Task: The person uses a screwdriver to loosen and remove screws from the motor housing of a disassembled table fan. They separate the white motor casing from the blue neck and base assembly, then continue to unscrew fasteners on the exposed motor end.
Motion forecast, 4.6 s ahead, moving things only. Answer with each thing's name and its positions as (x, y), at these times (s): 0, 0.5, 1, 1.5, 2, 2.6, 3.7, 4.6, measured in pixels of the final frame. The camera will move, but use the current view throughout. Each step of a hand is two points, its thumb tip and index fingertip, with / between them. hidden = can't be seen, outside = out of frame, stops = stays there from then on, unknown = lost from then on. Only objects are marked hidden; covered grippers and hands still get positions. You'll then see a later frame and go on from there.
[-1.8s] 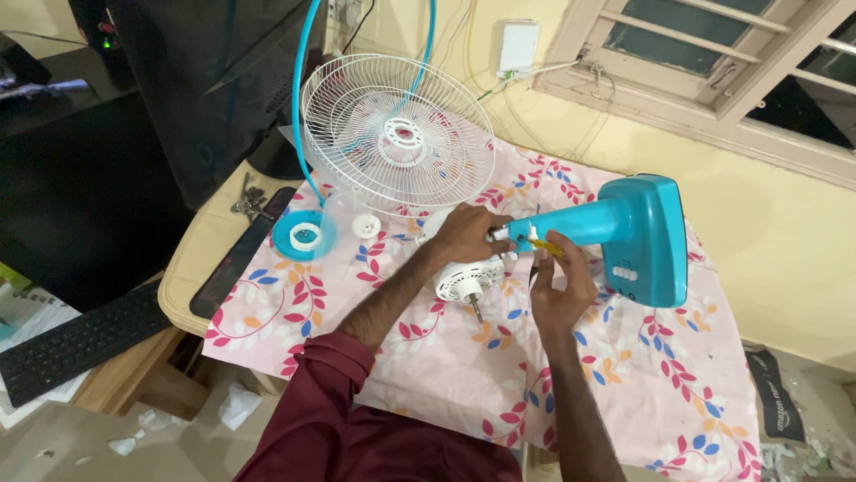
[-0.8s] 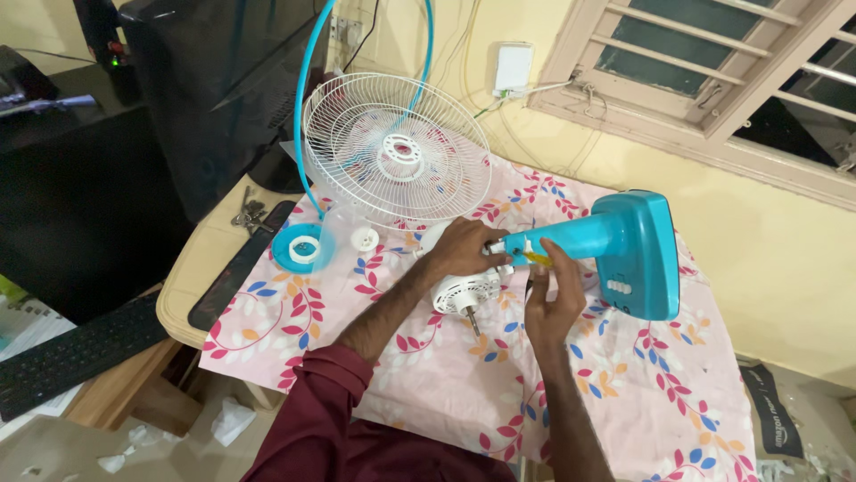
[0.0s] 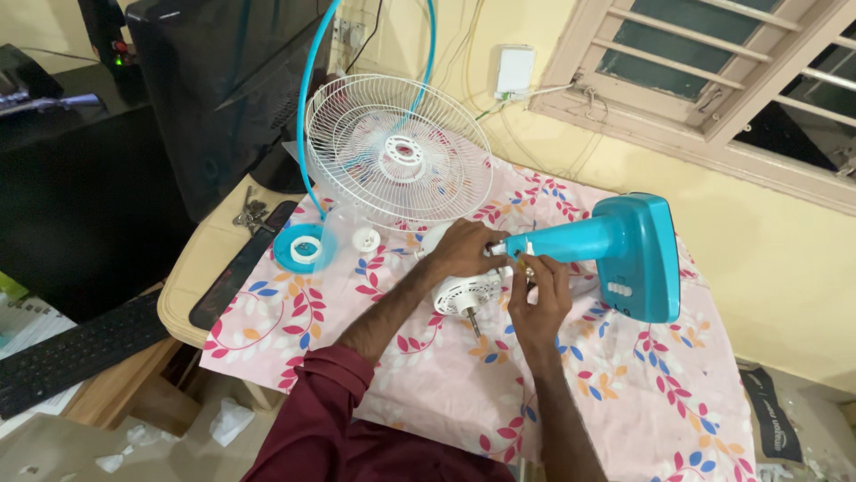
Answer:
right hand: (518, 267)/(525, 255) (539, 262)/(542, 257) (538, 261)/(550, 251) (536, 262)/(547, 250) (533, 266)/(543, 255) (543, 268)/(550, 255) (546, 269)/(559, 255) (531, 262)/(551, 252)

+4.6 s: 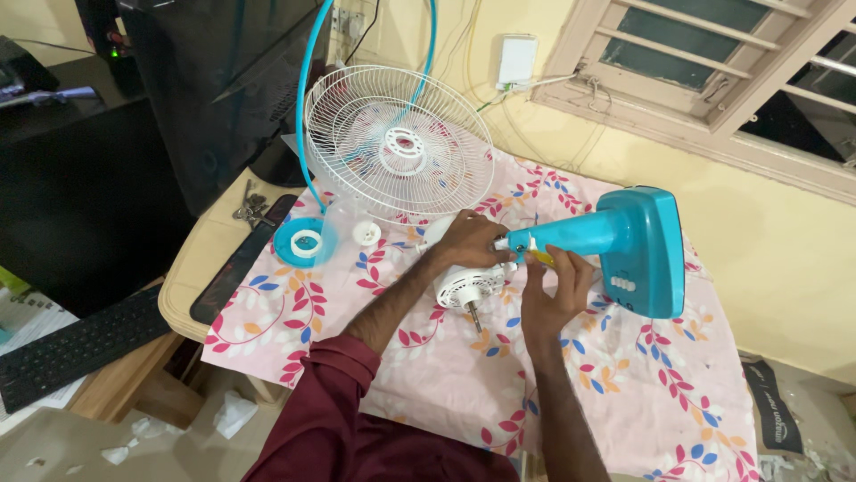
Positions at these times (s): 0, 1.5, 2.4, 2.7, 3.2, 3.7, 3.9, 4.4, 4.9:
yellow-handled screwdriver: (542, 257) (540, 257) (563, 280) (541, 285) (517, 292) (543, 279) (530, 289) (524, 301) (548, 275)
right hand: (532, 256)/(553, 246) (535, 252)/(546, 245) (563, 276)/(586, 263) (535, 265)/(533, 262) (522, 266)/(516, 259) (524, 278)/(516, 276) (508, 290)/(506, 295) (508, 309)/(504, 301) (523, 265)/(526, 257)

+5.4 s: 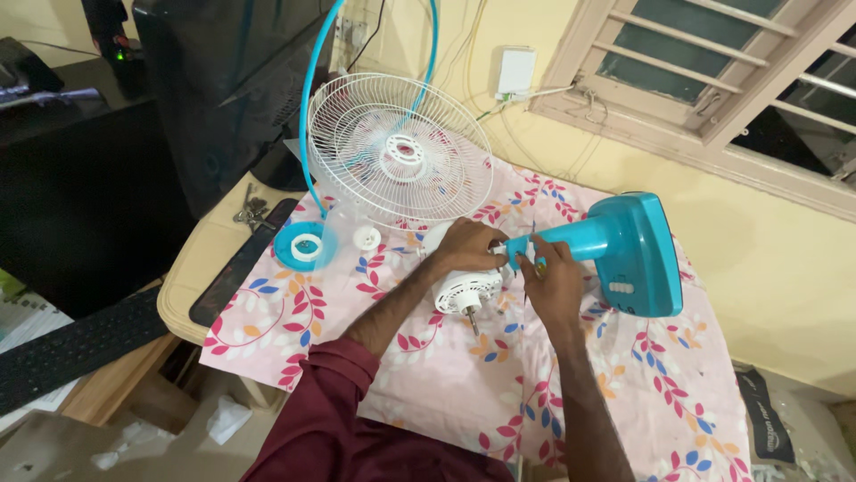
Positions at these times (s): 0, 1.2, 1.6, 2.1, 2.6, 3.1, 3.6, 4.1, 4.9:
yellow-handled screwdriver: (540, 265) (533, 293) (533, 296) (523, 291) (530, 296) (528, 297) (562, 272) hidden hidden
left hand: (502, 262)/(506, 245) (503, 261)/(495, 256) (504, 261)/(497, 252) (504, 264)/(517, 242) (517, 278)/(523, 258) (519, 263)/(518, 255) (521, 259)/(513, 251) (520, 255)/(513, 242) (520, 255)/(516, 240)
right hand: (518, 256)/(532, 234) (572, 246)/(544, 259) (555, 247)/(524, 254) (552, 244)/(528, 249) (545, 246)/(524, 256) (544, 246)/(523, 256) (536, 261)/(547, 263) (512, 281)/(516, 238) (526, 268)/(523, 230)

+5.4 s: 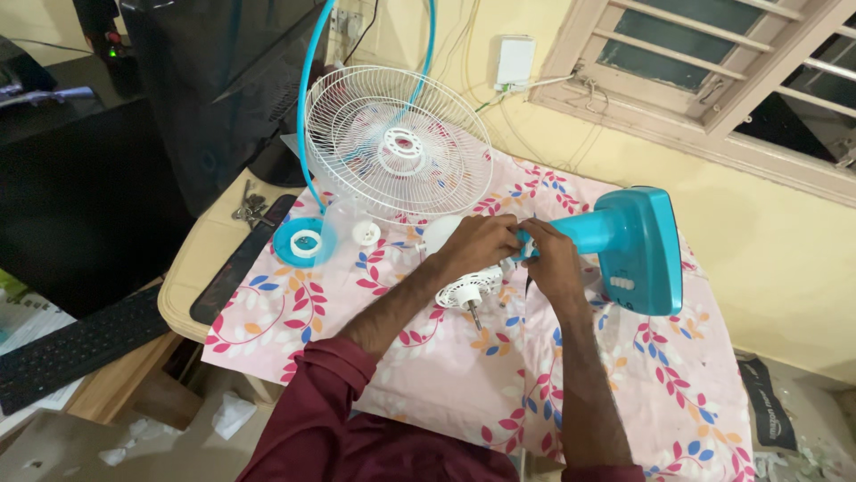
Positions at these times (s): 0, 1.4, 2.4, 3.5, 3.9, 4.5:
left hand: (513, 253)/(515, 250) (511, 244)/(514, 222) (520, 240)/(514, 231) stops
right hand: (524, 262)/(522, 223) (522, 259)/(518, 217) (528, 255)/(527, 238) (521, 249)/(526, 244) stops

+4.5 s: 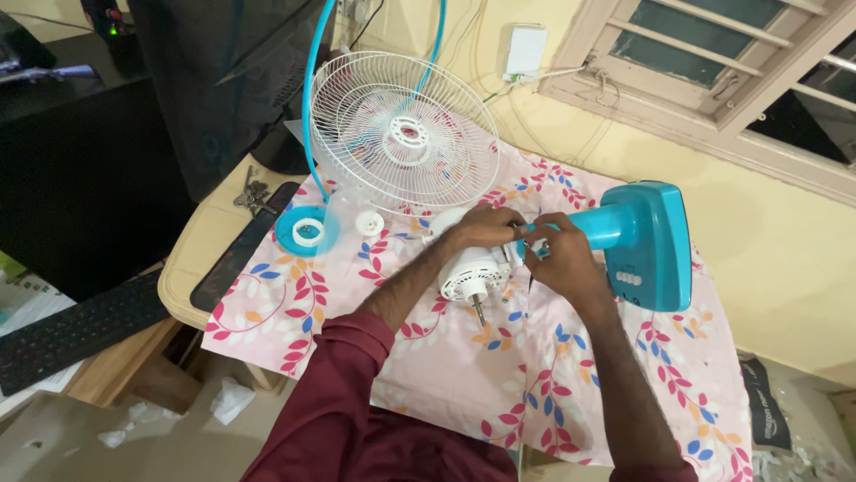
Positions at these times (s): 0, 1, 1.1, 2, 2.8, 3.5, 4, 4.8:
right hand: (528, 251)/(527, 236) (531, 245)/(540, 220) (537, 248)/(539, 218) (528, 244)/(529, 242) (528, 246)/(529, 243) (527, 245)/(530, 238) (529, 240)/(528, 231) (527, 245)/(528, 232)

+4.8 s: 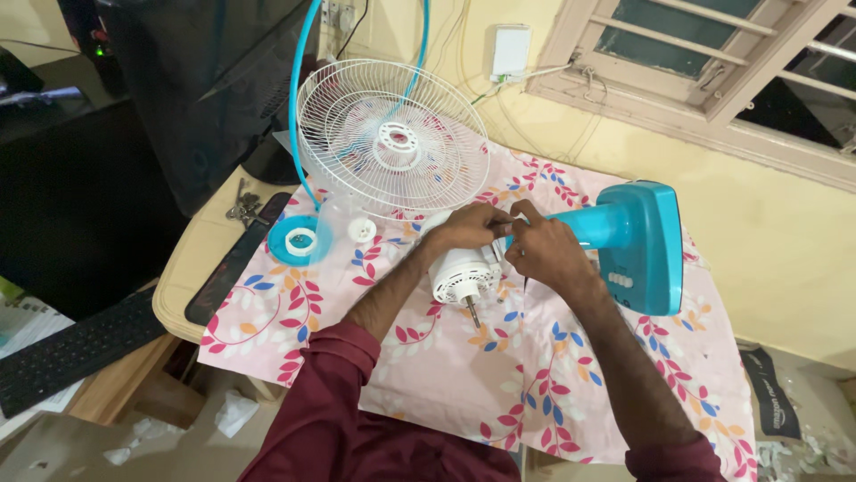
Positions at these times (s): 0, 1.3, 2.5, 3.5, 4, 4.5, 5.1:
yellow-handled screwdriver: hidden hidden (524, 294) (517, 299) (515, 299) (515, 300) (567, 241)
right hand: (518, 246)/(518, 233) (506, 253)/(502, 232) (511, 291)/(511, 282) (497, 293)/(512, 302) (500, 298)/(504, 294) (496, 296)/(505, 301) (549, 240)/(555, 223)

